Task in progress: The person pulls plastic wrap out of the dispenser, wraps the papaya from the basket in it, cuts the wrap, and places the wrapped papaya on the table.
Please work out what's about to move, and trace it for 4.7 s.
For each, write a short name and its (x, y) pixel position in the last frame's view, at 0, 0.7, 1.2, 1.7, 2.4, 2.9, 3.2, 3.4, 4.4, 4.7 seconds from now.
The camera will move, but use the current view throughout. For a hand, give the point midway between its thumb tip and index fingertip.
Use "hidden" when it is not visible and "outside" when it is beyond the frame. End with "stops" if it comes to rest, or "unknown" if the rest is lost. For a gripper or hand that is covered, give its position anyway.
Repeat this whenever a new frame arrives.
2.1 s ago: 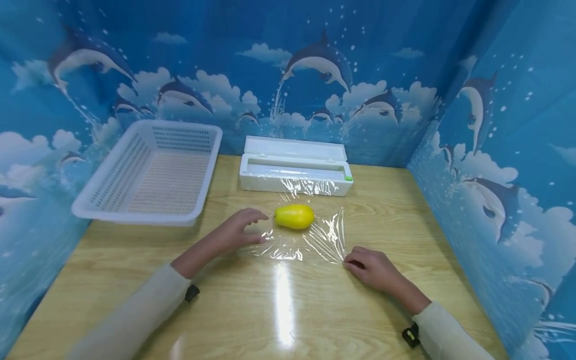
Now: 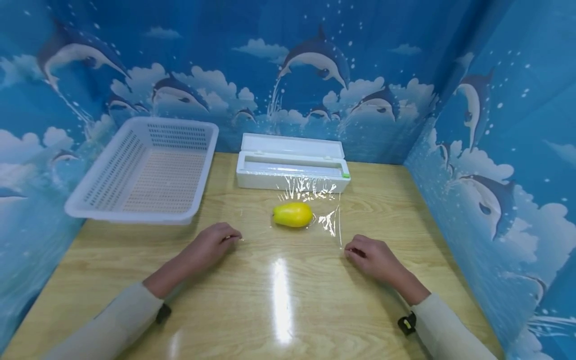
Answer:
clear plastic wrap sheet: (295, 220) (294, 211) (294, 206) stops
left hand: (238, 240) (237, 227) (239, 215) (240, 204) (244, 194) (244, 191) (244, 192) (243, 193) (244, 198) (243, 198)
right hand: (345, 254) (348, 235) (349, 222) (348, 213) (345, 203) stops

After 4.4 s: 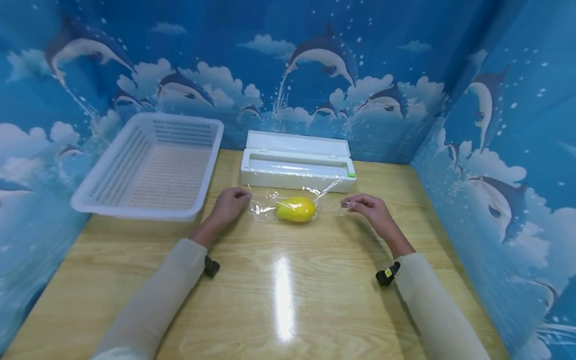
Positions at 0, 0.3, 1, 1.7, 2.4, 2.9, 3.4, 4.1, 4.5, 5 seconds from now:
left hand: (248, 196) (248, 196) (247, 197) (247, 198) (248, 201) (249, 202) (248, 202) (252, 195) (280, 206) (296, 211)
right hand: (347, 203) (347, 203) (343, 206) (338, 210) (334, 211) (332, 211) (333, 210) (336, 203) (324, 206) (309, 211)

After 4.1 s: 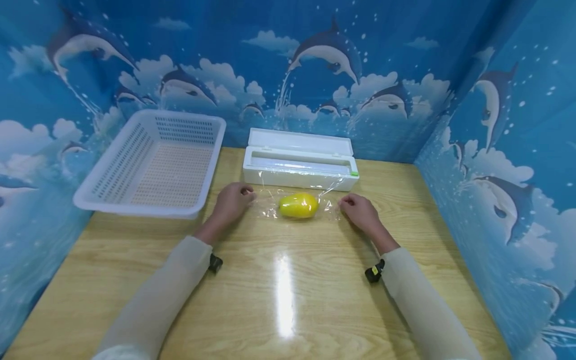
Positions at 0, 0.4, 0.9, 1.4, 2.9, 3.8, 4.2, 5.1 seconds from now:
yellow papaya: (299, 206) (299, 206) (302, 208) (302, 204) (300, 193) stops
clear plastic wrap sheet: (297, 202) (300, 203) (300, 203) (301, 200) (300, 191) stops
left hand: (254, 194) (283, 205) (298, 210) (298, 205) (295, 191) stops
right hand: (339, 202) (326, 205) (311, 210) (306, 205) (304, 190) stops

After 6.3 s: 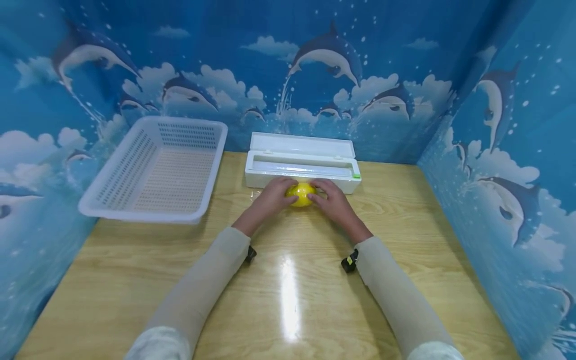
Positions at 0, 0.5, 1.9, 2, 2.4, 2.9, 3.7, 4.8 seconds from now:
left hand: (298, 191) (302, 188) (325, 181) (329, 180) (342, 174) (346, 173) (350, 174) (357, 176)
right hand: (308, 189) (312, 189) (352, 181) (355, 179) (353, 175) stops

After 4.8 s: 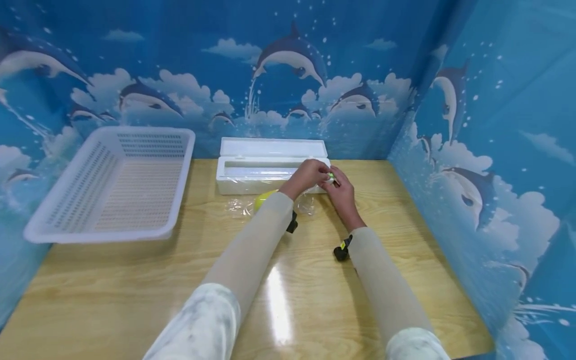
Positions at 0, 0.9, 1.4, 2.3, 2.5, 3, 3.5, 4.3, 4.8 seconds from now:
green slide cutter: (331, 177) (328, 176) (316, 177) (302, 175) (286, 176) (278, 176) (247, 174) (229, 174) (226, 174)
left hand: (329, 175) (325, 177) (315, 176) (299, 176) (286, 176) (274, 177) (245, 175) (224, 174) (220, 172)

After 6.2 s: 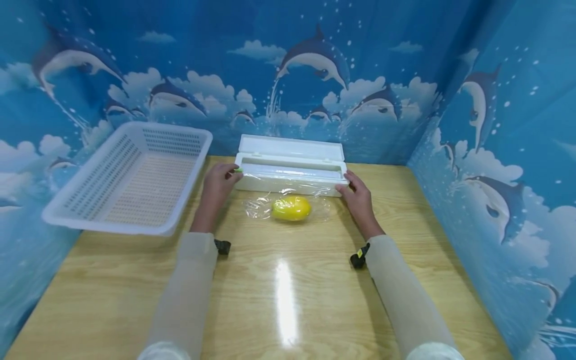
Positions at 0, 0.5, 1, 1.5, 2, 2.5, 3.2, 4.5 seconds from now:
left hand: (239, 171) (247, 174) (247, 176) (247, 181) (247, 191) (248, 191) (247, 195) (241, 208)
right hand: (340, 178) (339, 182) (339, 185) (340, 188) (339, 194) (336, 195) (332, 200) (340, 214)

